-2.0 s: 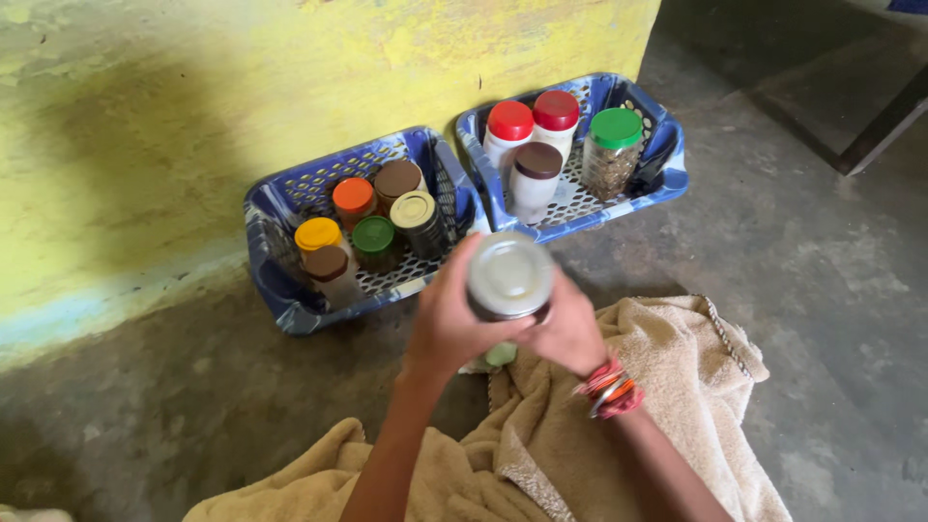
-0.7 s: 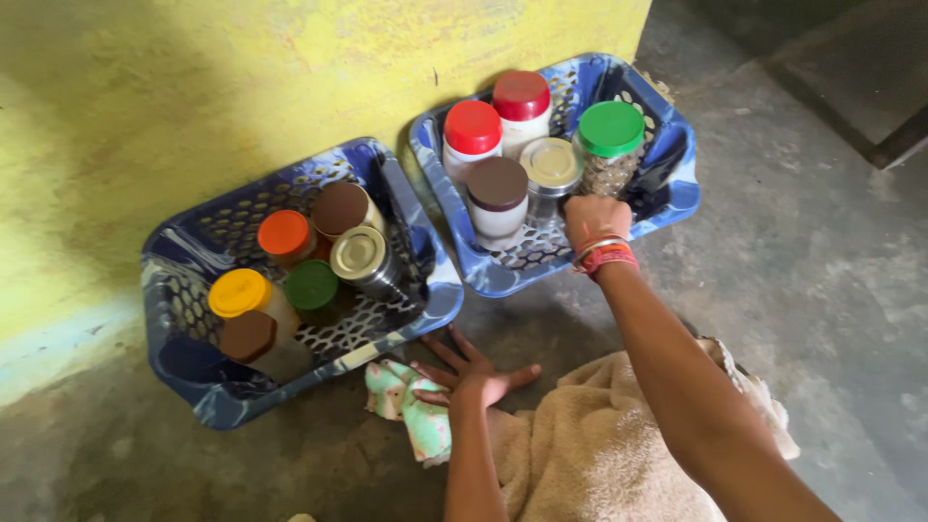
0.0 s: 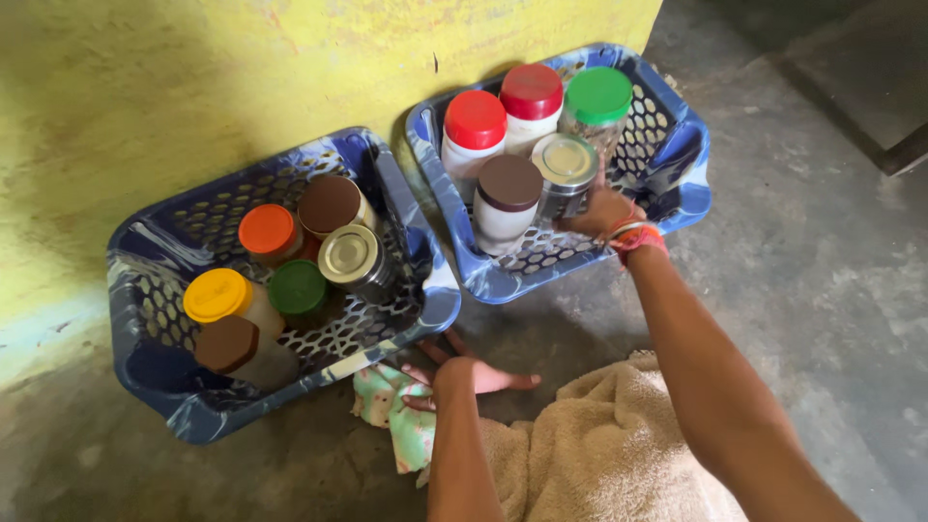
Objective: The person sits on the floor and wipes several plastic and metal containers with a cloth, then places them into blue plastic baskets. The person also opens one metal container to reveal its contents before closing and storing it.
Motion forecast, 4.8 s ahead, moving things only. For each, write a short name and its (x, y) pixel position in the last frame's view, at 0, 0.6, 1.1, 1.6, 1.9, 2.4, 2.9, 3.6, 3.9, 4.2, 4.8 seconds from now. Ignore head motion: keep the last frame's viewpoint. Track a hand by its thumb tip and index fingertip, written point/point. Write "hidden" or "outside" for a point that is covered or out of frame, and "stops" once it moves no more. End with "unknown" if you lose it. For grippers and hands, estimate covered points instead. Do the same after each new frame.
large clear jar with green lid: (594, 115) (585, 97) stops
small white jar with red lid: hidden hidden hidden hidden hidden outside outside outside (159, 504) (295, 474) (334, 470)
light green patterned cloth: (396, 410) (396, 410) (396, 410) (396, 410) (396, 410) (396, 410) (364, 404) (335, 420) (345, 419) (395, 423) outside
left hand: (487, 385)/(447, 324) (414, 393)/(404, 383) (421, 399)/(401, 398) (487, 385)/(446, 350) (532, 357)/(445, 323) (371, 409)/(380, 362) outside outside (217, 476)/(149, 420) (350, 452)/(293, 391) (393, 449)/(341, 390)
right hand: (556, 230)/(615, 153) (552, 211)/(575, 154) (570, 210)/(582, 144) (582, 203)/(601, 138) (602, 204)/(640, 154) (430, 433)/(431, 369) (322, 457)/(327, 402) (309, 463)/(321, 404) (323, 456)/(330, 395) (385, 449)/(370, 412) (342, 490)/(325, 417)

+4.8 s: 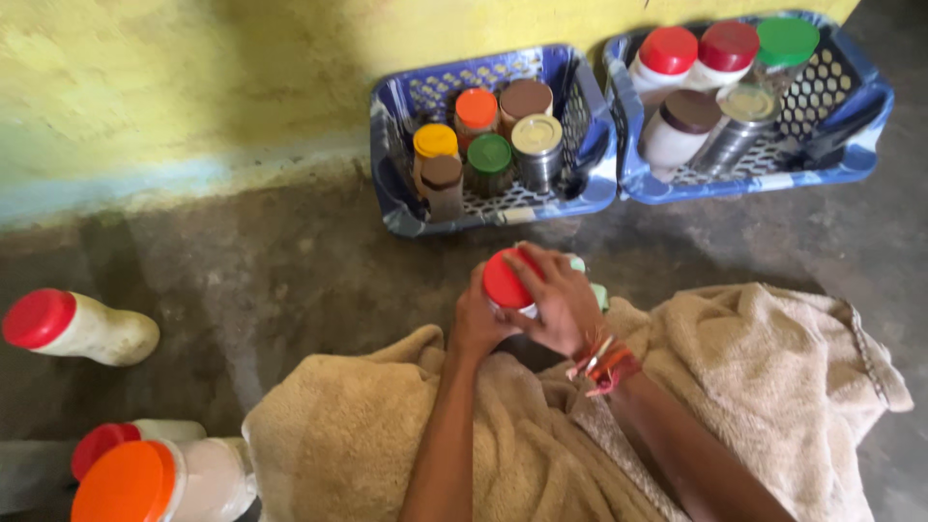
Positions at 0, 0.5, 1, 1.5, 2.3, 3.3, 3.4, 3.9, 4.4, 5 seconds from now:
left hand: (526, 316)/(493, 261) (514, 324)/(505, 261) (505, 322)/(513, 262) (506, 324)/(517, 263) (499, 319)/(511, 260) (489, 311)/(511, 261) (491, 312)/(509, 260) (500, 315)/(518, 267) (508, 321)/(507, 258) (508, 318)/(512, 265)
right hand: (501, 315)/(506, 251) (533, 335)/(525, 257) (536, 337)/(532, 266) (522, 339)/(543, 260) (533, 334)/(526, 265) (523, 335)/(533, 265) (525, 336)/(531, 265) (524, 325)/(553, 273) (536, 321)/(544, 263) (521, 322)/(542, 268)

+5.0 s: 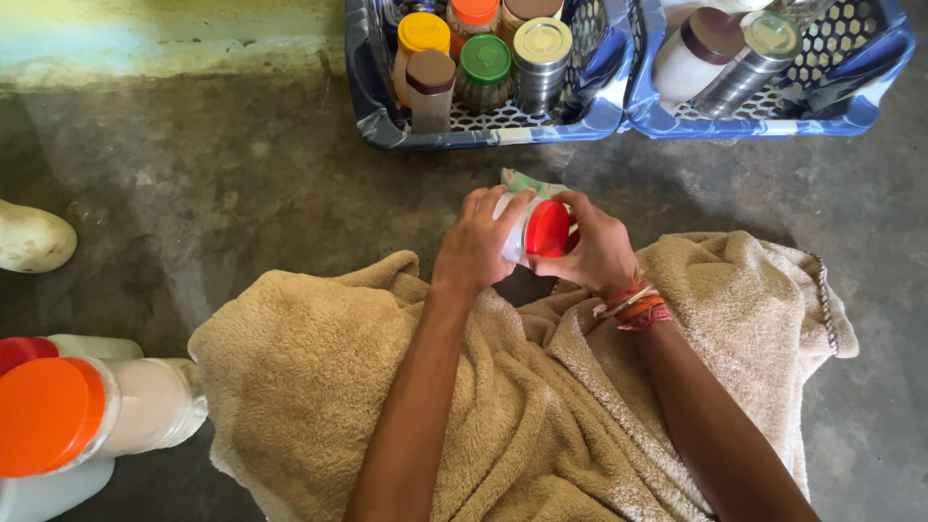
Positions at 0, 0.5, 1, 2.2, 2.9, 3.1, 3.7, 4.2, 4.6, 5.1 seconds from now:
small white jar with red lid: (534, 229) (526, 225) (535, 243) (547, 227) (504, 226) (512, 253) (541, 238) (539, 243) (527, 251) (530, 247)
light green patterned cloth: (534, 187) (534, 187) (534, 187) (534, 187) (523, 188) (495, 181) (573, 265) (576, 246) (567, 239) (562, 247)
left hand: (516, 251)/(531, 192) (512, 265)/(510, 184) (529, 277)/(522, 201) (544, 256)/(525, 195) (532, 249)/(499, 188) (537, 261)/(503, 195) (557, 272)/(515, 188) (533, 220)/(535, 197) (526, 219)/(518, 203) (526, 231)/(513, 223)
right hand: (532, 256)/(560, 201) (534, 271)/(554, 197) (532, 280)/(543, 207) (579, 206)/(570, 203) (526, 208)/(538, 188) (493, 187)/(507, 185) (569, 218)/(554, 230) (583, 199)/(567, 208) (566, 209)/(556, 216) (571, 213)/(556, 233)

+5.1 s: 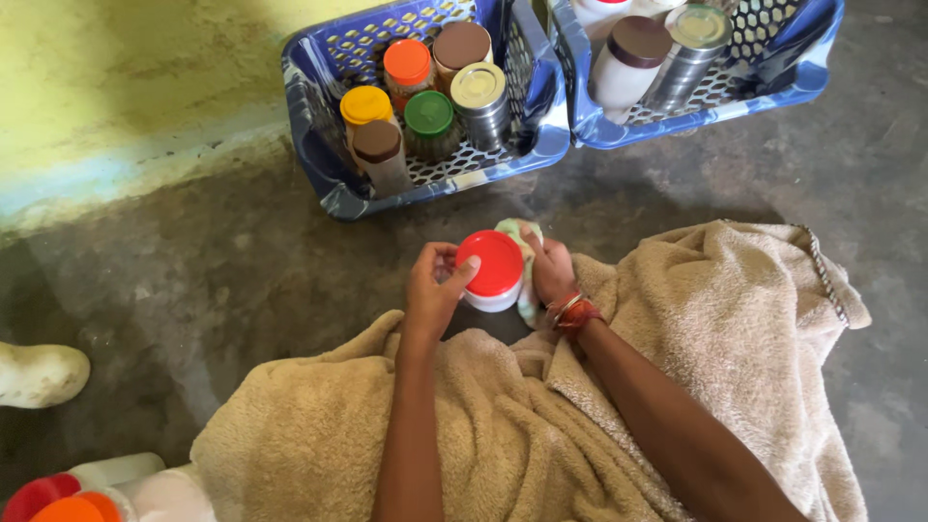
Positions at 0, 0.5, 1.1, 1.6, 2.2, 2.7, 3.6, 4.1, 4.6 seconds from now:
small white jar with red lid: (490, 271) (502, 283) (482, 260) (474, 252) (497, 272) (479, 281) (471, 290) (470, 293) (477, 285)
light green patterned cloth: (523, 261) (527, 234) (506, 211) (503, 206) (532, 273) (514, 274) (504, 256) (496, 271) (512, 268)
left hand: (480, 258)/(468, 251) (489, 258)/(467, 254) (458, 239)/(453, 235) (483, 248)/(458, 224) (482, 248)/(482, 224) (477, 260)/(451, 258) (460, 265)/(449, 243) (453, 256)/(431, 257) (490, 275)/(453, 250)
right hand: (528, 223)/(520, 244) (538, 217)/(528, 225) (520, 198)/(502, 210) (522, 189)/(506, 184) (516, 217)/(508, 228) (500, 232)/(485, 236) (511, 214)/(499, 221) (511, 221)/(497, 217) (515, 232)/(498, 238)

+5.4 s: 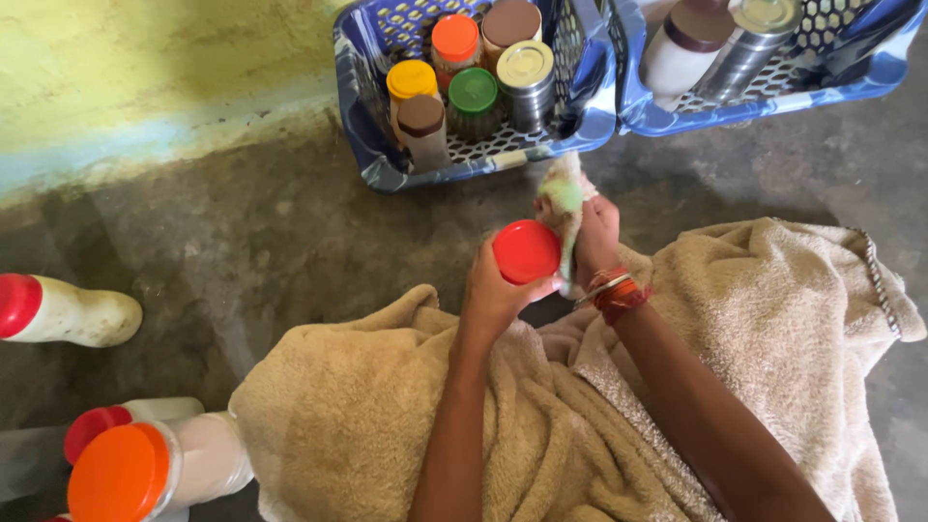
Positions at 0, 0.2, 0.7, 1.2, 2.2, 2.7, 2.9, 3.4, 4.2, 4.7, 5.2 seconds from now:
light green patterned cloth: (563, 207) (531, 231) (502, 215) (536, 187) (494, 215) (498, 197) (539, 208) (582, 254) (513, 211) (553, 247) (539, 232)
left hand: (554, 284)/(499, 228) (553, 291)/(518, 232) (550, 284)/(514, 235) (554, 300)/(520, 230) (533, 262)/(499, 215) (547, 285)/(497, 214) (554, 301)/(510, 224) (542, 266)/(505, 205) (536, 262)/(506, 216) (549, 264)/(510, 219) (546, 274)/(514, 228)
right hand: (565, 198)/(550, 199) (550, 214)/(534, 209) (518, 212)/(521, 195) (532, 188)/(545, 183) (490, 225)/(491, 202) (505, 196)/(511, 196) (522, 237)/(517, 221) (497, 209)/(504, 200) (496, 203)/(514, 200) (479, 177)/(494, 171) (478, 199)/(501, 194)

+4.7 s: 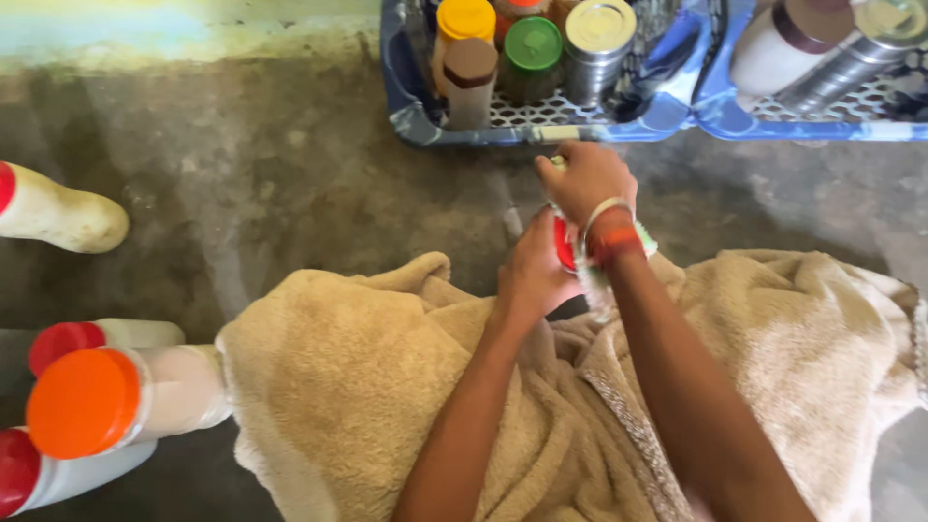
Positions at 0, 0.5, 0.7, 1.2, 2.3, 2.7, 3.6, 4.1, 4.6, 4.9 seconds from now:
small white jar with red lid: (566, 245) (563, 266) (570, 250) hidden hidden (595, 260) (603, 254) (633, 229) (607, 250) (604, 290)
light green patterned cloth: (606, 251) (598, 232) (628, 226) (571, 205) (566, 189) (551, 194) (583, 216) (605, 231) (571, 180) (582, 198)
left hand: (601, 269)/(567, 212) (593, 279)/(568, 222) (601, 279)/(574, 216) (593, 262)/(582, 236) (602, 266)/(582, 226) (615, 288)/(588, 231) (633, 272)/(596, 216) (588, 233)/(593, 227) (638, 283)/(604, 226) (632, 290)/(607, 232)
right hand: (542, 159)/(558, 155) (538, 183)/(563, 182) (535, 159)/(557, 169) (544, 220)/(568, 188) (543, 205)/(569, 180) (537, 183)/(562, 185) (559, 176)/(588, 185) (578, 238)/(605, 213) (557, 180)/(579, 183) (564, 199)/(582, 184)

